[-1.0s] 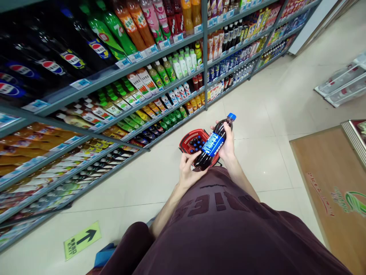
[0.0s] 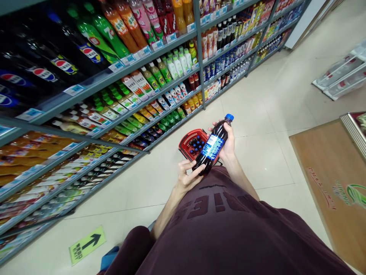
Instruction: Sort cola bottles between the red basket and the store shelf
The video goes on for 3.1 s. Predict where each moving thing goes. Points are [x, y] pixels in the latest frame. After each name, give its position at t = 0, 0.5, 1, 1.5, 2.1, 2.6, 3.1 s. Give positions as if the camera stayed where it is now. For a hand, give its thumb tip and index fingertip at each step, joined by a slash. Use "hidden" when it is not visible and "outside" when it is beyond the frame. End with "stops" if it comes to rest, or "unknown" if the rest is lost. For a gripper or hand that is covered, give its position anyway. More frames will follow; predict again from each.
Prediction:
Pepsi bottle with blue cap: [213, 147] [211, 146] [208, 149] [207, 151] [205, 151] [199, 151] [179, 157]
left hand: [202, 170]/[203, 166] [205, 168]/[195, 161] unknown
right hand: [225, 123]/[220, 123] [229, 123]/[220, 121] [237, 122]/[219, 119] [235, 123]/[218, 124] [238, 122]/[216, 125] [216, 128]/[206, 125] [172, 161]/[174, 139]

